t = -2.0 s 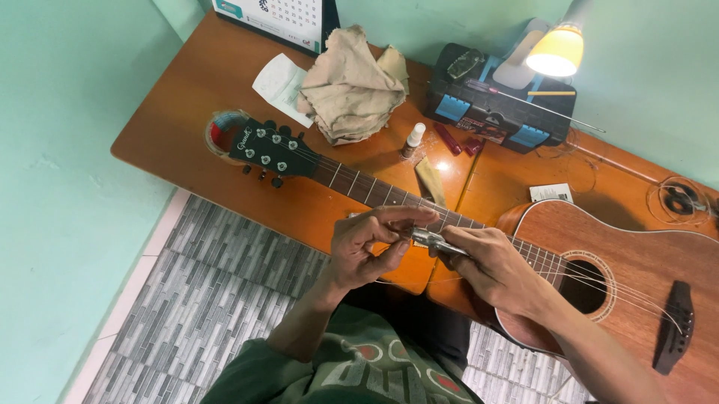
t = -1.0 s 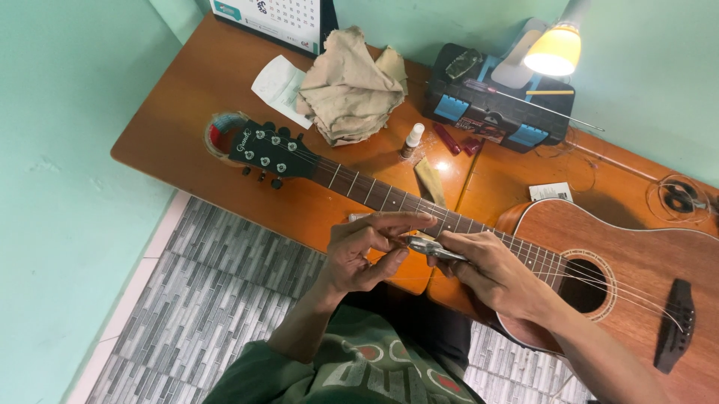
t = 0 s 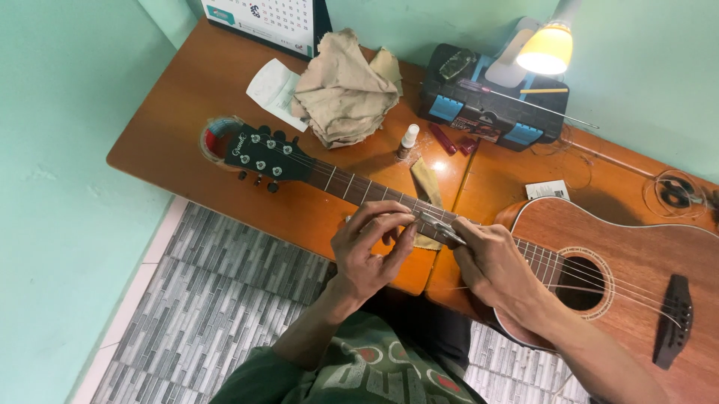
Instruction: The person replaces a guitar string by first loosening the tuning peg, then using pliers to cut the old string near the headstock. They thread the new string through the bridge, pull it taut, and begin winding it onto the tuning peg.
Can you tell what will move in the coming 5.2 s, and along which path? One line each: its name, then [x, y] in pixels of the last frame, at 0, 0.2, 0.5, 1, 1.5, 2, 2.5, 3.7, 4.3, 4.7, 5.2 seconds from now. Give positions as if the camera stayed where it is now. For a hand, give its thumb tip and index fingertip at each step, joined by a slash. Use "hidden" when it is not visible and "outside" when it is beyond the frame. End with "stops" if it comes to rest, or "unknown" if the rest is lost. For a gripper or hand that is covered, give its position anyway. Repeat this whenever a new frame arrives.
loose guitar string: [455, 288] [444, 279] [428, 266] [432, 261] [440, 266] [441, 267] [435, 265] [444, 267] [444, 277] [445, 282] [392, 291]
left hand: [414, 221]/[413, 218] [412, 222]/[413, 224] [416, 224]/[415, 224] [413, 218]/[413, 219] [420, 227]/[418, 225] [419, 228]/[416, 227] [422, 217]/[415, 223] [423, 237]/[422, 235] [417, 221]/[420, 213] stops
right hand: [459, 252]/[454, 259] [458, 252]/[454, 257] [459, 251]/[456, 256] [461, 251]/[453, 255] [469, 248]/[458, 250] [462, 255]/[453, 257] [456, 255]/[446, 238] [462, 249]/[458, 262] [465, 253]/[453, 251] [459, 248]/[455, 242] [459, 241]/[454, 234]

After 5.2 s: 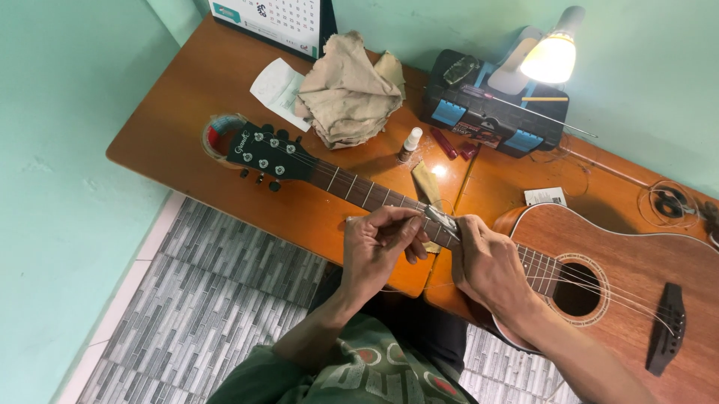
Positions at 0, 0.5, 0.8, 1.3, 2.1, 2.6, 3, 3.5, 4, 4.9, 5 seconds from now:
loose guitar string: [393, 292] [434, 279] [454, 281] [456, 281] [456, 283] [451, 284] [395, 292] [466, 284] [432, 281] [518, 277] [518, 277]
left hand: [419, 223]/[424, 220] [417, 219]/[423, 216] [416, 223]/[424, 221] [418, 227]/[425, 228] [415, 224]/[426, 222] [416, 222]/[424, 217] [416, 221]/[425, 216] [421, 224]/[426, 217] [426, 229]/[437, 220] [435, 239]/[442, 230] [433, 236]/[442, 229]
right hand: [461, 244]/[455, 237] [465, 252]/[458, 255] [467, 247]/[459, 251] [464, 247]/[464, 250] [467, 250]/[466, 244] [465, 245]/[463, 236] [462, 246]/[459, 237] [466, 248]/[461, 241] [457, 250]/[447, 250] [448, 258]/[440, 263] [450, 255]/[440, 260]

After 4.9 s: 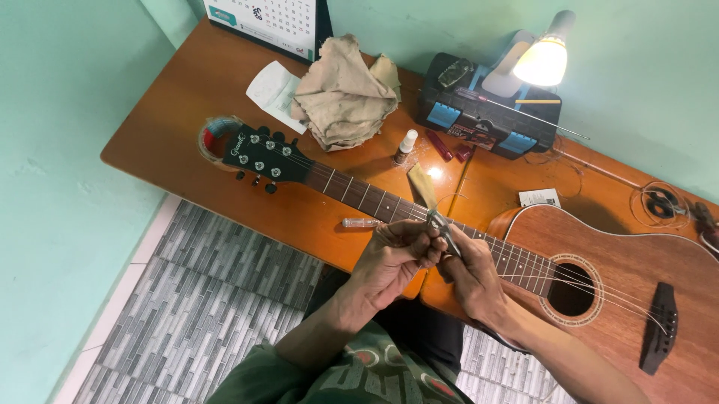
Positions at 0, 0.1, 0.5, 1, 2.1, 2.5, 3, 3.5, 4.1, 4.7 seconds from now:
metal pliers: [444, 232] [444, 231] [446, 226] [439, 221] [431, 221] [432, 225] [464, 205] [469, 206] [480, 196] [436, 168]
loose guitar string: [511, 276] [511, 276] [404, 311] [528, 280] [385, 297] [410, 327] [518, 332] [430, 332] [399, 326] [406, 330]
left hand: [429, 239]/[436, 231] [427, 237]/[436, 229] [415, 220]/[434, 220] [414, 224]/[422, 205] [408, 224]/[419, 220] [408, 222]/[417, 211] [404, 216]/[416, 210] [417, 237]/[431, 233] [397, 224]/[408, 242] [346, 227]/[336, 260]
right hand: [441, 258]/[434, 262] [443, 254]/[434, 260] [456, 249]/[442, 245] [454, 250]/[447, 236] [454, 243]/[445, 231] [452, 249]/[442, 234] [468, 239]/[448, 217] [446, 217]/[447, 220] [470, 205]/[466, 207] [430, 179]/[442, 173]

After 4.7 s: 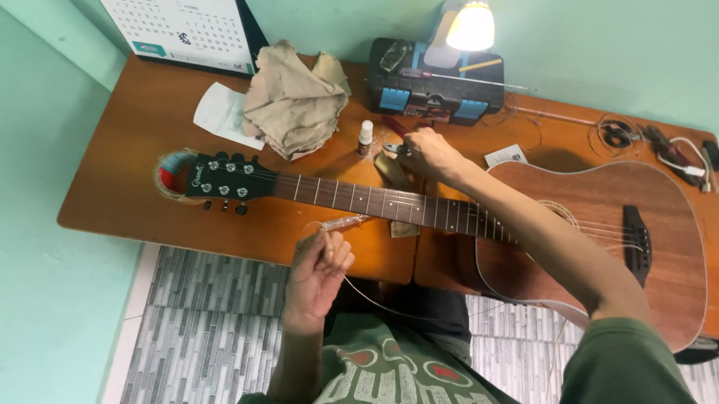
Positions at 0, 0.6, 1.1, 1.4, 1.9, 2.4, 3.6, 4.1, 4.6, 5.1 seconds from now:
metal pliers: [402, 150] [393, 148] [426, 166] stops
clear-handled screwdriver: [346, 222] [346, 222] [346, 222] [346, 222] [346, 222] [346, 222] [390, 256] [639, 262] [620, 255] [642, 260]
loose guitar string: [404, 314] [396, 323] [391, 298] [378, 280] [389, 286] [404, 256] [434, 270] [469, 241] [473, 237] [475, 237]
left hand: [323, 231]/[322, 265] [317, 251]/[323, 279] [279, 231]/[290, 259] [244, 212]/[245, 250] [291, 234]/[288, 235] [304, 201]/[290, 214] [387, 271]/[392, 253] [616, 283]/[643, 265] [596, 276]/[621, 257] [601, 280]/[632, 262]
right hand: [399, 162]/[409, 154] [402, 159]/[408, 156] [514, 191]/[494, 174] [670, 257]/[671, 250] [609, 239]/[616, 226] [580, 258]/[584, 243] [668, 266]/[665, 255] [665, 265]/[665, 252] stops

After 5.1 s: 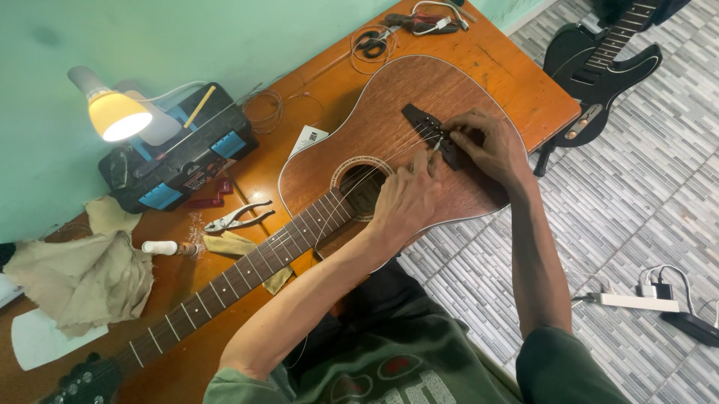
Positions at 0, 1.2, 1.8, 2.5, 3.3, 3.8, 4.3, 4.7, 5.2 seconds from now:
clear-handled screwdriver: [435, 148] [439, 143] [441, 141] [437, 144] [296, 213] [205, 257] stops
loose guitar string: [318, 241] [319, 239] [319, 238] [323, 239] [329, 277] [324, 260] [338, 211] [325, 225] [314, 230]
left hand: [427, 186]/[434, 152] [444, 182]/[436, 172] [452, 182]/[441, 183] [427, 193]/[424, 186] [219, 243]/[222, 244] [233, 209]/[239, 199] [316, 228]/[317, 215] [314, 244]/[316, 227] [304, 241]/[308, 232]
right hand: [450, 135]/[444, 127] [451, 136]/[445, 129] [451, 135]/[443, 129] [447, 134]/[446, 124] [448, 132]/[447, 127] [446, 134]/[446, 130] [450, 132]/[455, 129] [417, 108]/[420, 103] [208, 100]/[203, 92]

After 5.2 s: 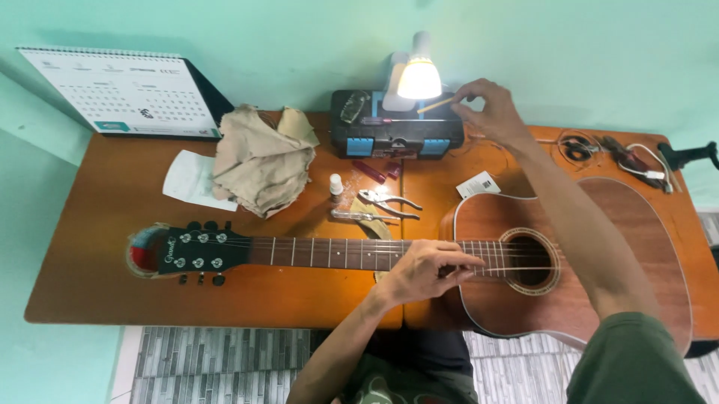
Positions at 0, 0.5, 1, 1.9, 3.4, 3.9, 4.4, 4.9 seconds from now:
loose guitar string: [489, 269] [491, 266] [489, 272] [440, 248] [364, 292] [370, 301] [388, 292] [386, 306]
left hand: [470, 271]/[482, 267] [476, 274]/[484, 266] [483, 279]/[494, 270] [434, 254]/[442, 253] [398, 237]/[409, 242] [403, 247]/[418, 248] [405, 252]/[419, 257] [414, 253]/[425, 262]
right hand: [451, 107]/[453, 100] [487, 136]/[489, 131] [619, 270]/[618, 266] [444, 242]/[444, 239] [408, 229]/[400, 230] [410, 231]/[409, 237] [422, 224]/[411, 241] [438, 237]/[415, 243]

